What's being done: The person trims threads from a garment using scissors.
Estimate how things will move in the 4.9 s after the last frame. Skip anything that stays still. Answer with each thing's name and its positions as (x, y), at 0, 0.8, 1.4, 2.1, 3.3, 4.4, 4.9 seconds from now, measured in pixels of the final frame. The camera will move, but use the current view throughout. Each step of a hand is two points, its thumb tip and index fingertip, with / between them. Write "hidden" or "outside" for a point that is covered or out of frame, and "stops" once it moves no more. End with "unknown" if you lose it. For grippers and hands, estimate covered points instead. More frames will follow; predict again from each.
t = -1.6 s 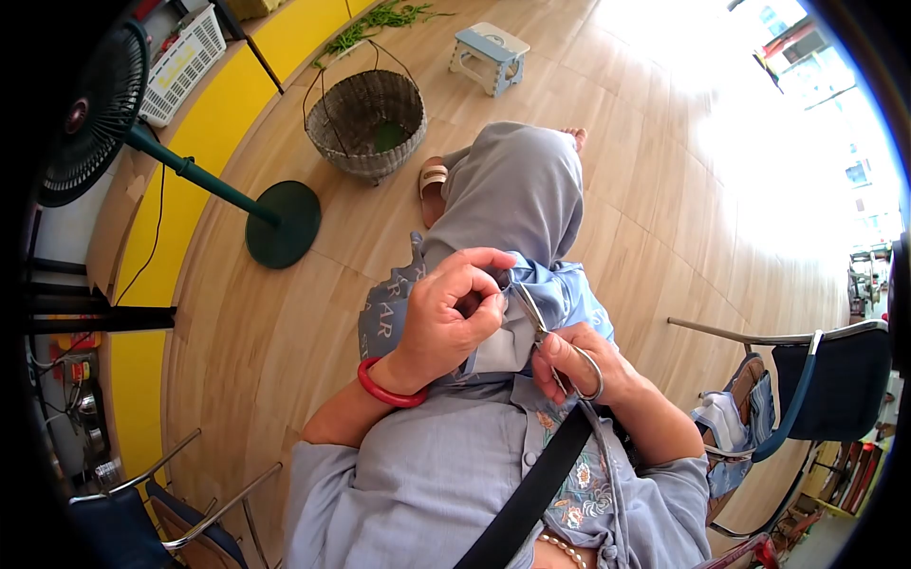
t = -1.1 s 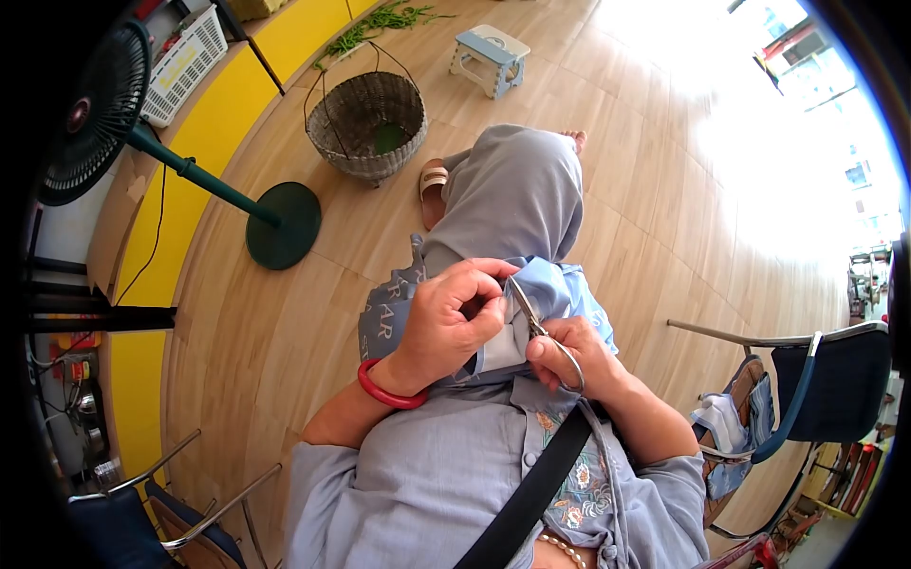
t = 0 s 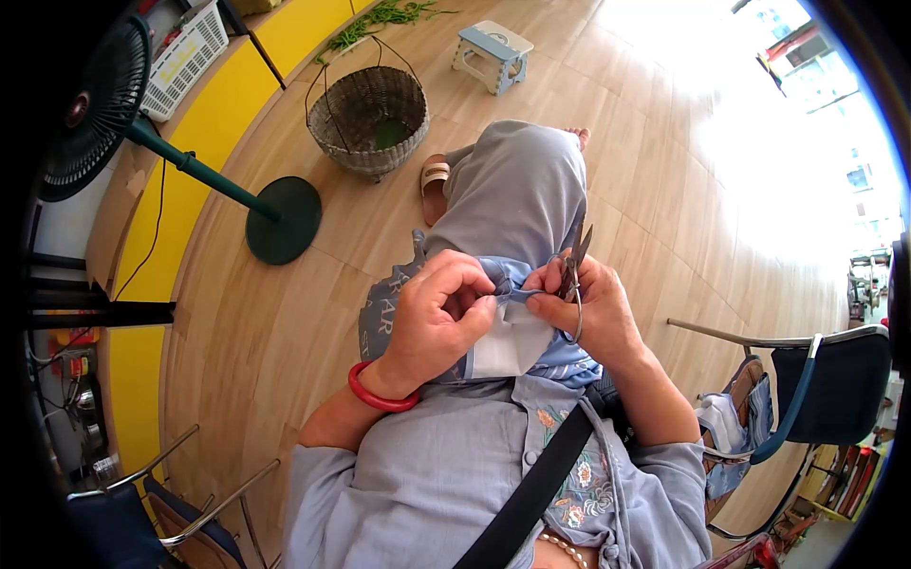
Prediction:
metal scissors: (572, 273) (571, 267) (555, 348) (544, 341) (582, 274) (551, 342) (543, 335)
left hand: (489, 301)/(481, 296) (499, 302)/(493, 301) (505, 302)/(502, 303) (506, 301)/(502, 302) (497, 307)/(498, 305) (501, 298)/(505, 300) (506, 301)/(504, 297)
right hand: (530, 303)/(551, 293) (535, 288)/(551, 283) (555, 358)/(557, 399) (536, 356)/(549, 388) (541, 300)/(563, 296) (552, 345)/(554, 400) (529, 349)/(544, 383)

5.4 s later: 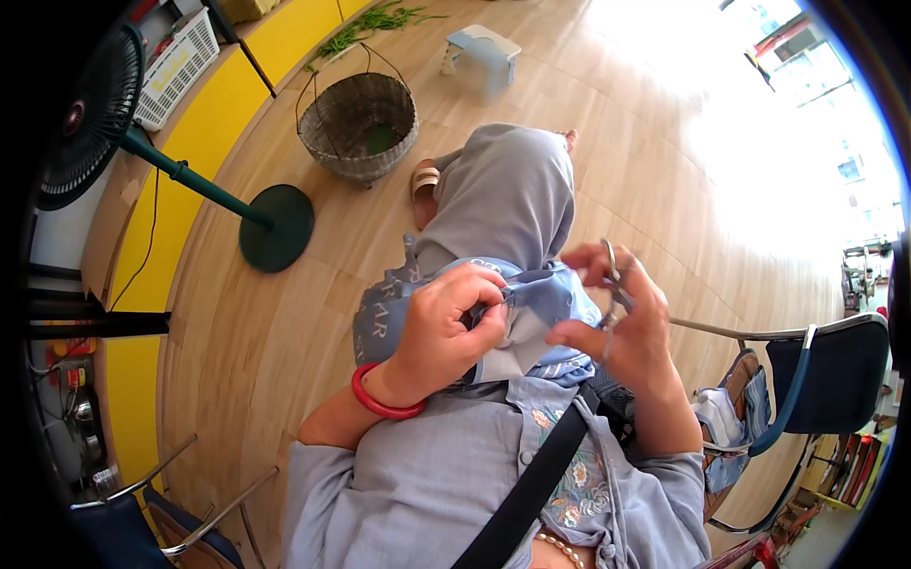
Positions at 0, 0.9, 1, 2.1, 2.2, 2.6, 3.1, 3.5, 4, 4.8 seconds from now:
metal scissors: (615, 289) (562, 272) (564, 267) (539, 340) (538, 339) (544, 331) (555, 290) (565, 267) (561, 266) (574, 317)
left hand: (497, 308)/(495, 304) (500, 316)/(490, 311) (500, 316)/(490, 314) (494, 302)/(485, 299) (492, 303)/(486, 299) (493, 307)/(486, 304) (492, 314)/(489, 307) (498, 314)/(500, 313) (504, 312)/(509, 316) (497, 304)/(498, 304)
right hand: (547, 319)/(580, 279) (519, 315)/(547, 299) (521, 310)/(549, 297) (542, 340)/(554, 397) (541, 342)/(553, 394) (529, 356)/(550, 379) (517, 311)/(537, 293) (527, 307)/(552, 295) (522, 303)/(544, 296) (583, 321)/(566, 374)

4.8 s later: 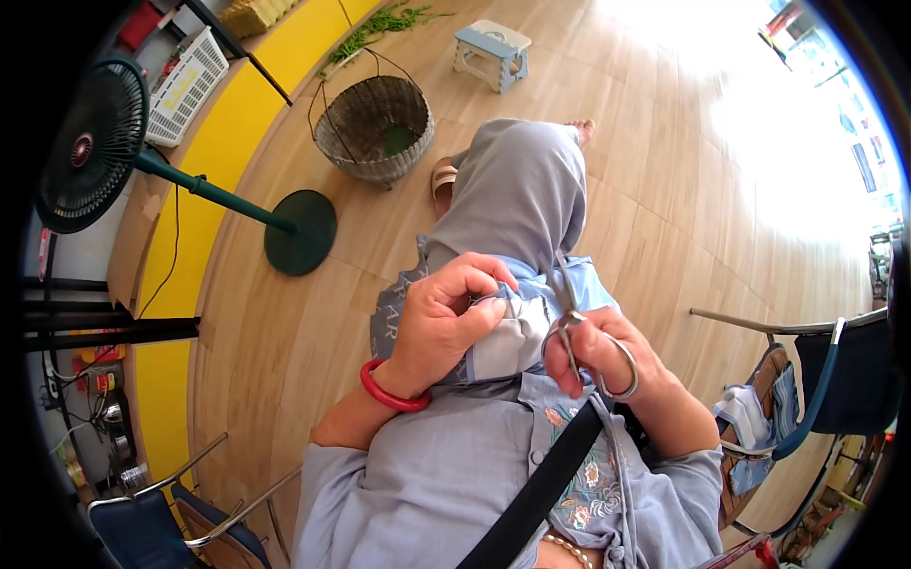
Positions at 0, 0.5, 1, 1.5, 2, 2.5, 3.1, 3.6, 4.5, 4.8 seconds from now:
metal scissors: (571, 319) (545, 340) (544, 342) (540, 342) (539, 341) (573, 323) (561, 274) (566, 262) (617, 269) (554, 351)
right hand: (577, 324)/(567, 377) (553, 338)/(562, 398) (551, 342)/(559, 397) (538, 348)/(555, 396) (524, 357)/(549, 390) (551, 349)/(560, 366) (521, 321)/(544, 300) (531, 318)/(553, 294) (583, 285)/(593, 281) (563, 350)/(568, 409)

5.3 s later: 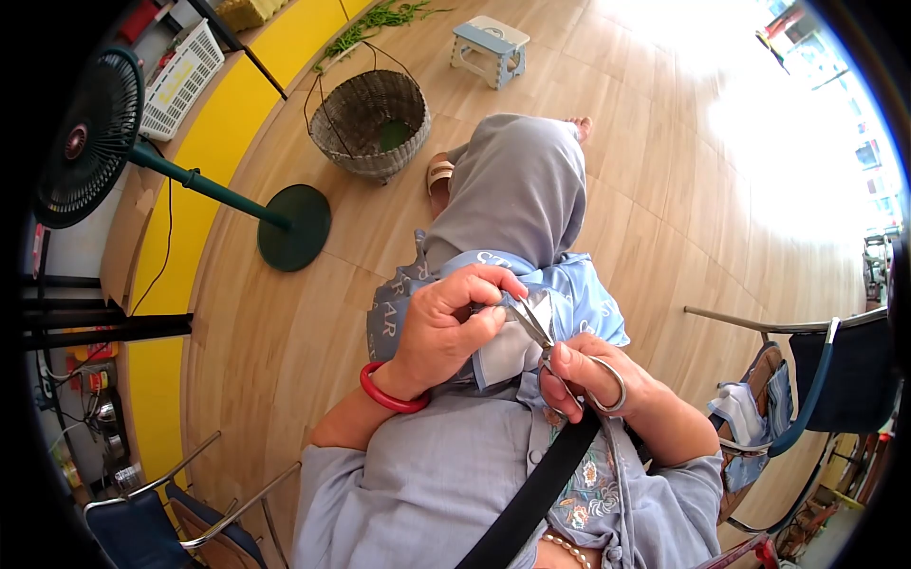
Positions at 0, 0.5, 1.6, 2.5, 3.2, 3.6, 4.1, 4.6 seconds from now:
metal scissors: (548, 347) (549, 349) (608, 247) (588, 252) (518, 366) (592, 283) (582, 255) (585, 250)
left hand: (495, 314)/(501, 316) (498, 310)/(501, 312) (511, 320)/(512, 249) (486, 301)/(496, 282) (486, 278)/(487, 267) (486, 287)/(493, 288) (490, 285)/(491, 280) (485, 281)/(488, 273)
right hand: (554, 345)/(569, 404) (538, 367)/(565, 396) (565, 285)/(571, 276) (548, 297)/(552, 279) (522, 361)/(535, 343) (536, 310)/(578, 274) (539, 288)/(554, 279) (539, 289)/(555, 273)

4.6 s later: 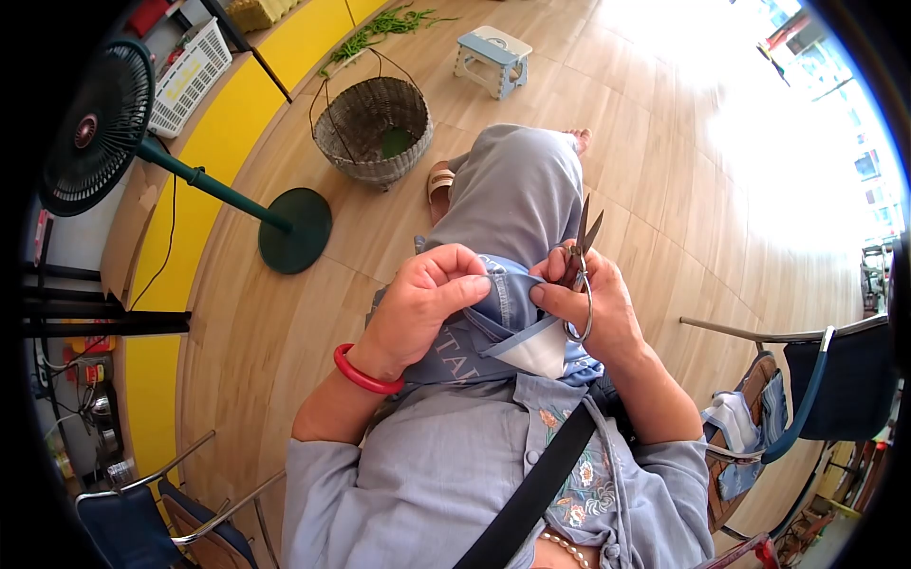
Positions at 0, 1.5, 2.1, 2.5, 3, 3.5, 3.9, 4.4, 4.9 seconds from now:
metal scissors: (579, 257) (511, 390) (549, 288) (529, 290) (520, 329) (481, 399) (513, 363) (540, 273) (545, 270)
light blue garment with white lettering: (501, 320) (478, 310) (471, 314) (466, 315) (468, 309) (475, 309) (473, 311) (491, 313) (505, 312)
left hand: (483, 285)/(486, 277) (432, 289)/(436, 301) (433, 321)/(438, 316) (413, 324)/(434, 331) (446, 333)/(460, 319) (451, 320)/(462, 329) (433, 308)/(442, 314) (480, 304)/(489, 280) (500, 302)/(487, 261)
right hand: (535, 294)/(550, 279) (486, 375)/(505, 364) (503, 310)/(525, 305) (492, 309)/(507, 297) (487, 343)/(504, 325) (485, 378)/(482, 369) (493, 365)/(496, 350) (499, 295)/(519, 296) (513, 295)/(526, 301)

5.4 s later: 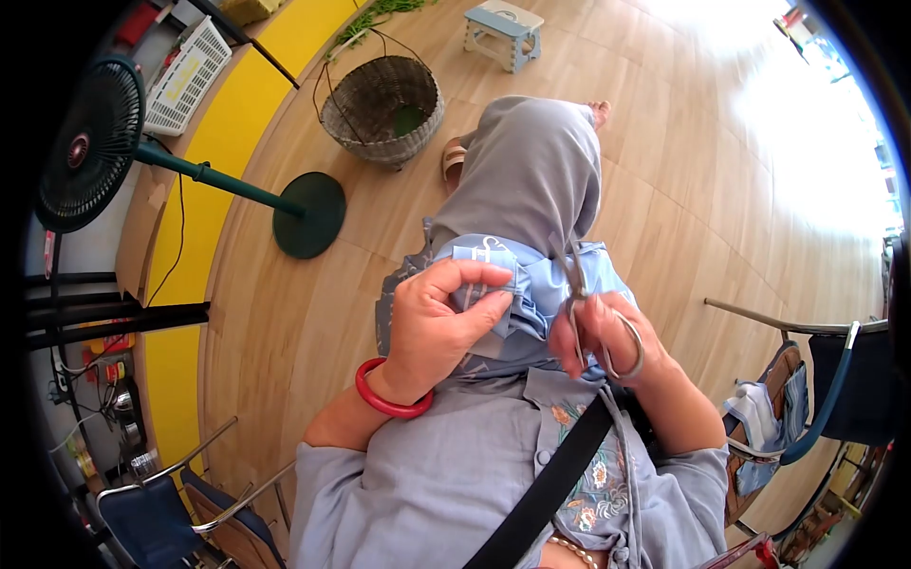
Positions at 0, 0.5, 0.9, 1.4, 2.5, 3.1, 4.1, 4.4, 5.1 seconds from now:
metal scissors: (579, 297) (559, 336) (557, 336) (556, 336) (552, 334) (554, 339) (562, 330) (554, 342) (550, 340)
right hand: (593, 289)/(570, 349) (575, 329)/(578, 389) (575, 328)/(576, 390) (574, 328)/(575, 390) (553, 344)/(567, 386) (571, 330)/(577, 392) (576, 333)/(571, 379) (570, 335)/(576, 394) (569, 329)/(576, 392)

